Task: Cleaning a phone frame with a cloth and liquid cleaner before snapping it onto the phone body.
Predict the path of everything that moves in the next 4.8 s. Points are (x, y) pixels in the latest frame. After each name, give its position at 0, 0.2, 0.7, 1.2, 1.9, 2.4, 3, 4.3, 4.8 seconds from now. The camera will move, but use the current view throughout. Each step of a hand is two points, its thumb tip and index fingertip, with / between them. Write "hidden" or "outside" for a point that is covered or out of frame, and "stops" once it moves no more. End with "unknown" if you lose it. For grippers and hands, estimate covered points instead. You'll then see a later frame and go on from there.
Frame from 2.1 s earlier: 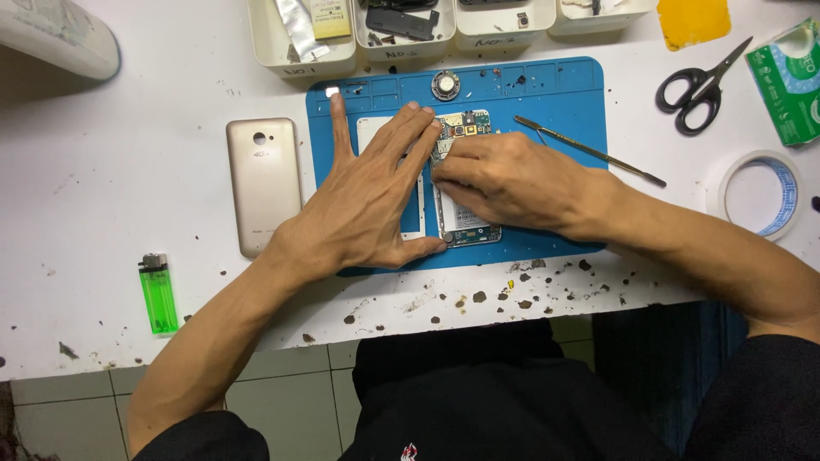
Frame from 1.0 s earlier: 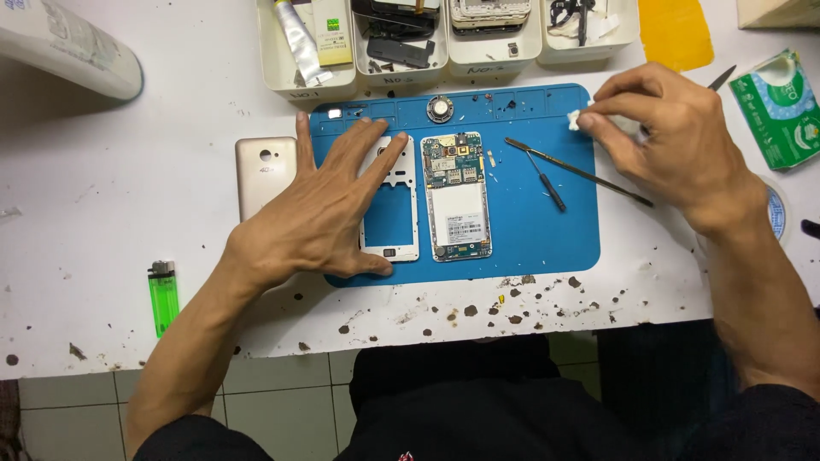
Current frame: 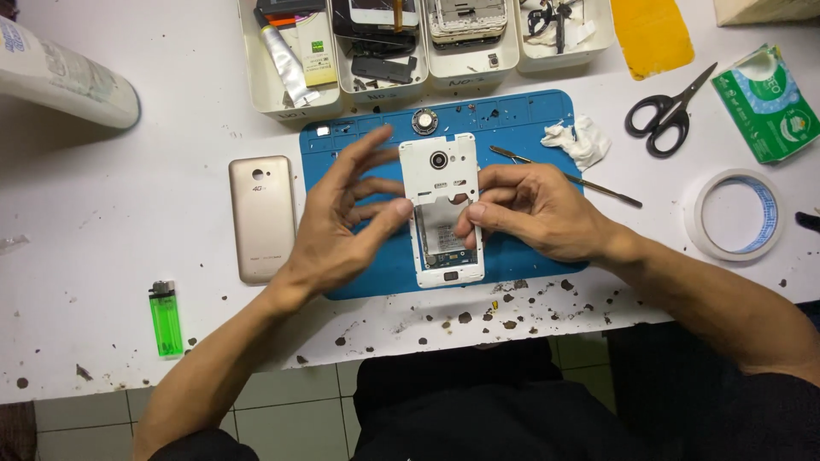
white plastic phone frame: (442, 211) (440, 216) (445, 227) (426, 227) (441, 233) (441, 231) (442, 226) (453, 244) (441, 230)
left hand: (409, 207)/(387, 130) (402, 198)/(402, 146) (435, 227)/(430, 158) (413, 202)/(438, 184) (390, 180)/(402, 181) (381, 170)/(395, 177) (388, 186)/(411, 171) (438, 231)/(419, 180) (418, 209)/(413, 155)
right hand: (471, 215)/(454, 206) (467, 216)/(453, 214) (466, 225)/(436, 195) (454, 214)/(444, 187) (468, 208)/(467, 205) (467, 208)/(465, 205) (468, 205)/(465, 200) (468, 205)/(449, 171) (474, 204)/(460, 171)

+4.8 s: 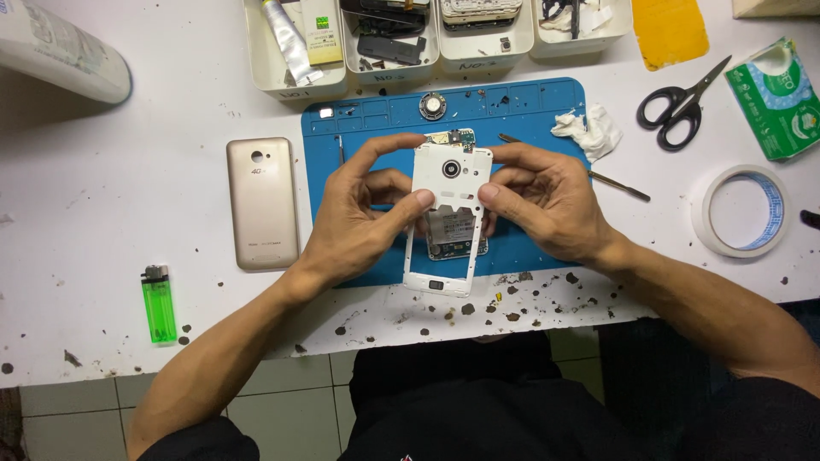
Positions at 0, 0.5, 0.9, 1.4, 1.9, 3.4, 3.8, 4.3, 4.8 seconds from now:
white plastic phone frame: (447, 219) (445, 221) (445, 218) (468, 181) (500, 141) (477, 164) (469, 172) (462, 181) (460, 183)
black tweezers: (342, 156) (342, 156) (342, 156) (342, 156) (342, 205) (380, 206) (383, 204) (386, 160) (386, 160)
left hand: (427, 196)/(424, 139) (414, 182)/(420, 143) (410, 182)/(416, 144) (359, 142)/(353, 156) (343, 186)/(337, 156) (387, 188)/(383, 167) (387, 179)/(380, 164) (411, 172)/(425, 177) (418, 188)/(425, 165)
right hand: (484, 192)/(470, 158) (480, 194)/(472, 143) (481, 191)/(473, 138) (501, 163)/(495, 121) (535, 128)/(535, 94) (511, 149)/(508, 115) (503, 151)/(497, 120) (496, 164)/(491, 134) (497, 165)/(489, 139)

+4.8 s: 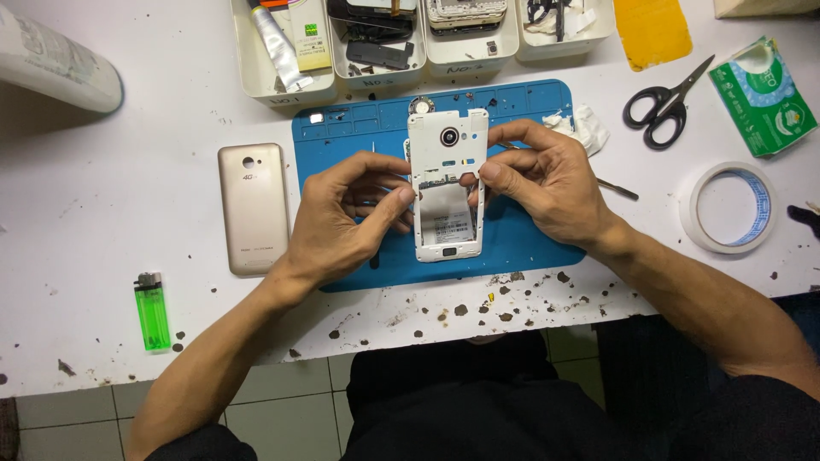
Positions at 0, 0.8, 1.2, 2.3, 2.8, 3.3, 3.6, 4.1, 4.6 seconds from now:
white plastic phone frame: (448, 186) (454, 205) (425, 207) (433, 208) (436, 209) (446, 209) (422, 180) (454, 145) (454, 154)
left hand: (406, 191)/(413, 169) (428, 216)/(419, 139) (418, 215)/(442, 156) (419, 207)/(442, 176) (411, 187)/(423, 187) (421, 193)/(433, 187) (394, 167)/(403, 161) (433, 226)/(440, 178) (416, 230)/(432, 190)
right hand: (484, 168)/(476, 142) (487, 185)/(460, 157) (455, 219)/(438, 169) (473, 184)/(468, 188) (468, 189)/(462, 181) (466, 192)/(463, 181) (448, 243)/(432, 205) (462, 222)/(469, 208) (453, 222)/(453, 197)

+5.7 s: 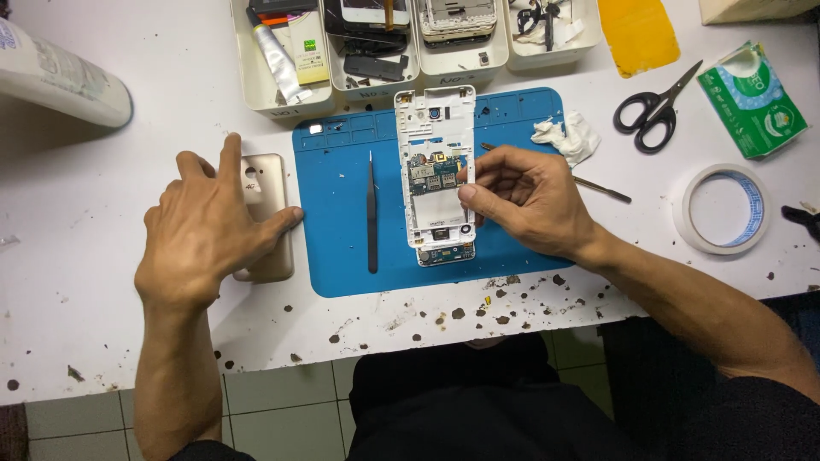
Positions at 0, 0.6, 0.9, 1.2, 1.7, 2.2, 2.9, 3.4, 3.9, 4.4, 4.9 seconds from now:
white plastic phone frame: (437, 168) (441, 161) (438, 160) (436, 162) (435, 163) (432, 166) (432, 168) (445, 151) (439, 158) (426, 181) (423, 192)
gold phone back cover: (260, 218) (296, 183) (341, 179) (343, 178) (343, 178) (330, 177) (290, 200) (290, 210) (290, 210) (276, 205) (276, 205)
left hand: (300, 211)/(237, 145) (269, 180)/(293, 96) (310, 160)/(349, 118) (316, 156)/(354, 117) (298, 136)/(365, 123) (287, 128)/(349, 118) (321, 169)/(288, 129) (318, 175)/(275, 152) (321, 178)/(275, 155) (379, 190)/(393, 157) (385, 193)/(403, 185)
right hand: (460, 198)/(462, 182) (467, 188)/(460, 170) (466, 185)/(457, 167) (464, 186)/(456, 163) (463, 190)/(453, 163) (461, 192)/(451, 165) (462, 193)/(453, 170) (469, 178)/(465, 157) (465, 182)/(460, 164) (454, 204)/(453, 185) (452, 210)/(450, 194)

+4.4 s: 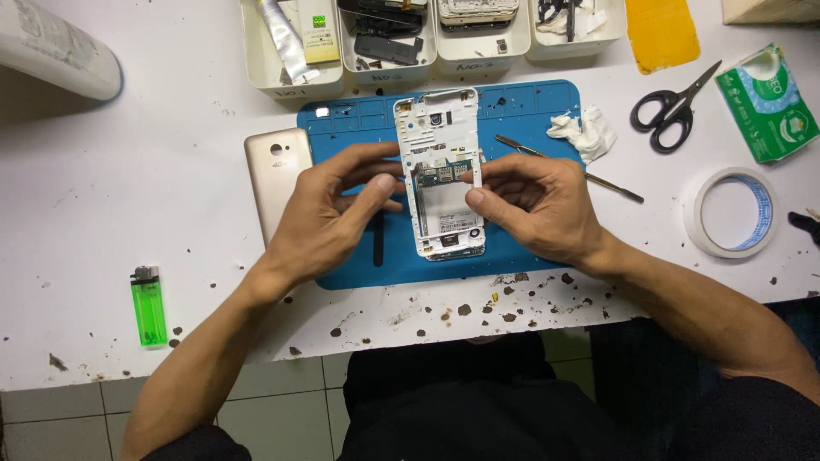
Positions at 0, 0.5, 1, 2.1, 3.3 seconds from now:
white plastic phone frame: (439, 173) (437, 184) (436, 188) (421, 237) (417, 250)
crumpled white cloth: (583, 132) (583, 132) (583, 132) (583, 137) (484, 187)
left hand: (393, 181)/(407, 145) (399, 184)/(416, 176) (399, 189)/(415, 177) (408, 199)/(426, 201) (417, 208)/(420, 223)
right hand: (469, 198)/(467, 178) (466, 204)/(464, 187) (464, 210)/(464, 191) (553, 131)/(551, 111) (486, 154)/(485, 142)

